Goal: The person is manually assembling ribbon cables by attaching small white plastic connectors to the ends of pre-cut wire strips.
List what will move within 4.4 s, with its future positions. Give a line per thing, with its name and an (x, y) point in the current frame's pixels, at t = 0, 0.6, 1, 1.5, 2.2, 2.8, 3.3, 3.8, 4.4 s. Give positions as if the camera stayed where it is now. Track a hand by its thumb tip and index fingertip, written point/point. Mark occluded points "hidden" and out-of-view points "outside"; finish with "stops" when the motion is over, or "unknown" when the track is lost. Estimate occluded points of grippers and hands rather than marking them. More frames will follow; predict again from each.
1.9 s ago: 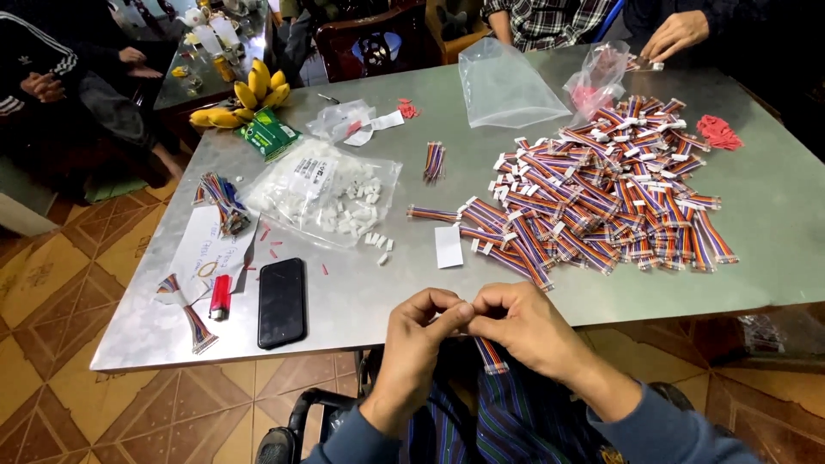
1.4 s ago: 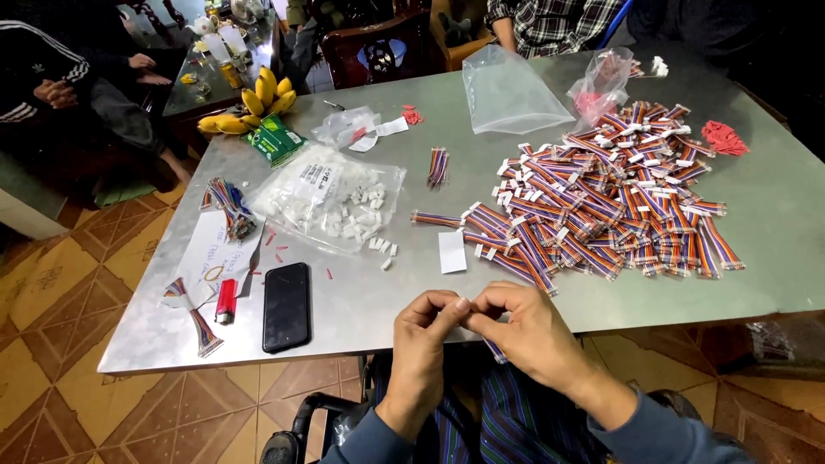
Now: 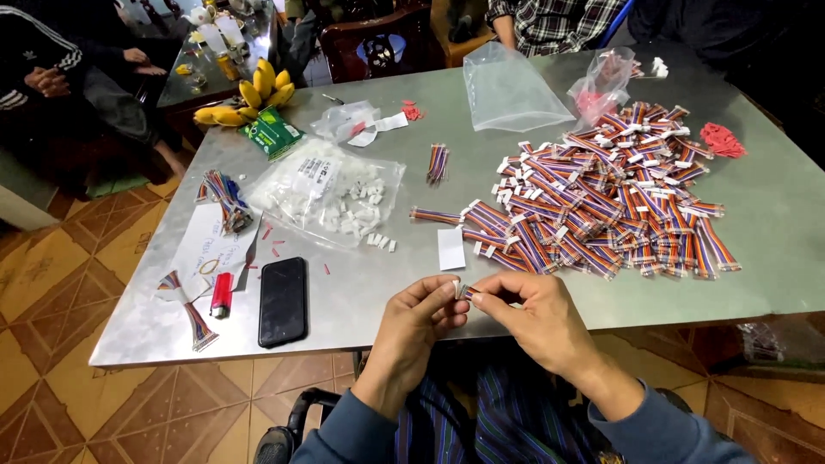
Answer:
left hand: (454, 286)/(458, 283) (457, 288)/(459, 286) (459, 289)/(462, 287) (463, 301)/(467, 293) (464, 300)/(468, 295) (465, 300)/(468, 296) (463, 299)/(467, 289) (462, 301)/(467, 289) (461, 289)/(470, 302)
right hand: (477, 296)/(469, 305) (474, 297)/(467, 307) (475, 298)/(478, 314) (481, 306)/(484, 322) (475, 308)/(485, 320) (475, 304)/(477, 318) (474, 309)/(479, 316) (477, 306)/(471, 311) (468, 303)/(467, 313)

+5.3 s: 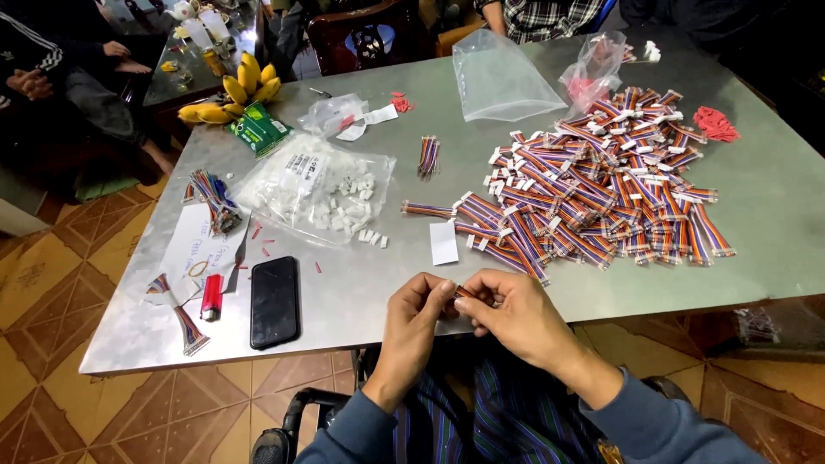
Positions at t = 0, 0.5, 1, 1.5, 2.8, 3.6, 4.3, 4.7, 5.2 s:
multicolored ribbon cable: (470, 296) (470, 291) (499, 254) (492, 255) (499, 262) stops
multicolored ribbon cable: (427, 209) (427, 209) (427, 209) (420, 204) (469, 290) (471, 340) (463, 292) (482, 283) (478, 283)
small white plastic connector: hidden hidden hidden hidden hidden hidden hidden (380, 241) (412, 262)
left hand: (450, 281)/(455, 299) (448, 281)/(452, 298) (408, 229)/(426, 206) (388, 216)/(396, 213) (476, 320)/(448, 258) (466, 300)/(461, 306) (453, 285)/(443, 297) (398, 253)/(382, 246) (403, 259)/(399, 256)
right hand: (455, 300)/(459, 308) (456, 298)/(464, 313) (490, 260)/(486, 256) (491, 263)/(488, 247) (458, 298)/(470, 310) (453, 315)/(468, 329) (453, 295)/(449, 311) (473, 277)/(473, 287) (474, 288)/(472, 293)

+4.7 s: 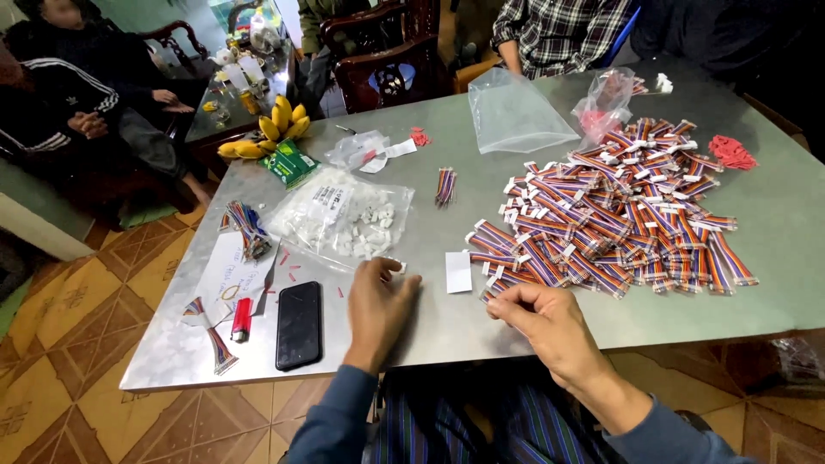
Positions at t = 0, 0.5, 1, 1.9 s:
small white plastic connector: (401, 268) (431, 288) (467, 311) (470, 313)
left hand: (418, 279)/(403, 272) (423, 285)/(419, 282) (462, 308)/(469, 300) (468, 308)/(474, 301)
right hand: (490, 304)/(491, 314) (492, 314)/(489, 319) (482, 317)/(479, 331) (484, 316)/(481, 335)

